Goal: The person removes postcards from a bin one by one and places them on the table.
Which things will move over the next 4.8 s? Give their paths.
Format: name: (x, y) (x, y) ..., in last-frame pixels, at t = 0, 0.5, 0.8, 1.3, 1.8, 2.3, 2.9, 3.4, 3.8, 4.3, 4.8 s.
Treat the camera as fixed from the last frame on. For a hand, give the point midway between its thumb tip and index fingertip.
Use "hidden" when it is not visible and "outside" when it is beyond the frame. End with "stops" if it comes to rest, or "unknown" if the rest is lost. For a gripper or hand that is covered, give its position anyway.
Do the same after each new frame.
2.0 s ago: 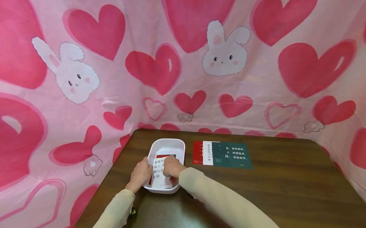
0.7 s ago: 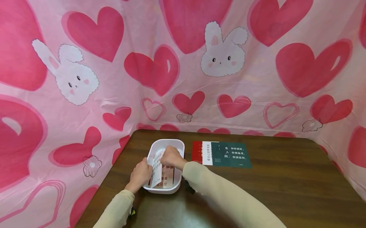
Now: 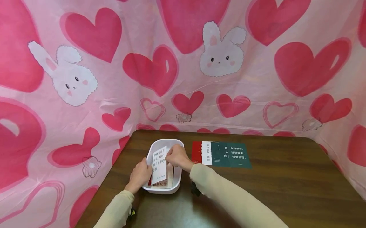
white postcard with black text: (160, 165) (165, 161) (171, 159) (179, 161) (190, 165) (200, 177) (202, 187) stops
right hand: (166, 161) (173, 156) (179, 155) (188, 157) (201, 163) (211, 174) (214, 186) (213, 186) (212, 185) (214, 188) (209, 209)

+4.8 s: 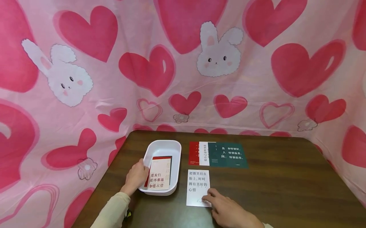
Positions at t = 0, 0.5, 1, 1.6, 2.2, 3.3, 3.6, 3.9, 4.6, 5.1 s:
white postcard with black text: (198, 187) (199, 185) (199, 183) (199, 182) (200, 180) (194, 180) stops
right hand: (206, 210) (207, 214) (206, 213) (206, 211) (207, 209) (205, 201) (205, 186) (204, 168) (177, 142) (159, 135)

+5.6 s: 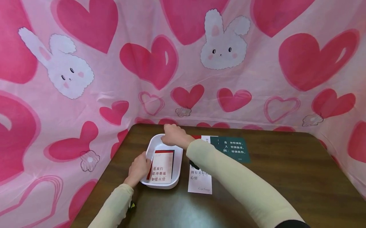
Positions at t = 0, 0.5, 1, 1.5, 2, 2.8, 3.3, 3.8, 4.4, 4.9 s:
pale pink postcard with red text: (162, 167) (162, 167) (162, 167) (162, 168) (160, 166) (158, 160) (160, 158) (162, 157) (164, 153) (170, 150)
right hand: (162, 138) (165, 154) (163, 165) (164, 164) (165, 163) (163, 154) (164, 152) (165, 154) (170, 150) (176, 149)

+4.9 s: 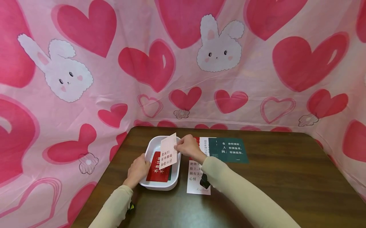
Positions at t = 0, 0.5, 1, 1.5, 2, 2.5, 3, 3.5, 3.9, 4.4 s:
pale pink postcard with red text: (168, 151) (174, 150) (180, 151) (189, 153) (198, 157) (205, 168) (208, 174) (208, 177) stops
right hand: (174, 150) (181, 149) (188, 150) (197, 152) (207, 157) (214, 167) (217, 174) (218, 178) (219, 181) (220, 182)

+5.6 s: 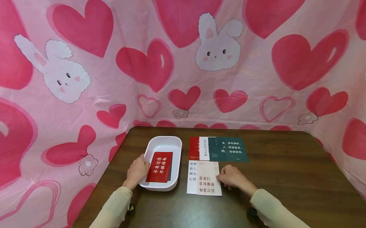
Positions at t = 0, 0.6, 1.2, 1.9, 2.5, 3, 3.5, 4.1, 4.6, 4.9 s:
pale pink postcard with red text: (209, 178) (209, 179) (209, 179) (209, 180) (206, 185) stops
right hand: (221, 182) (220, 182) (220, 182) (221, 182) (220, 184) (219, 178) (210, 163) (195, 155) (181, 149) (175, 145)

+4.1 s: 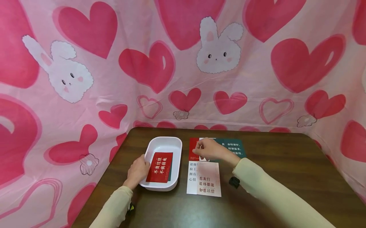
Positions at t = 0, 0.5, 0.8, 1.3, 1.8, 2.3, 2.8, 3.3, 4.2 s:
right hand: (195, 155) (181, 149) (175, 145) (165, 139) (162, 139) (161, 152) (160, 156) (158, 155) (158, 153)

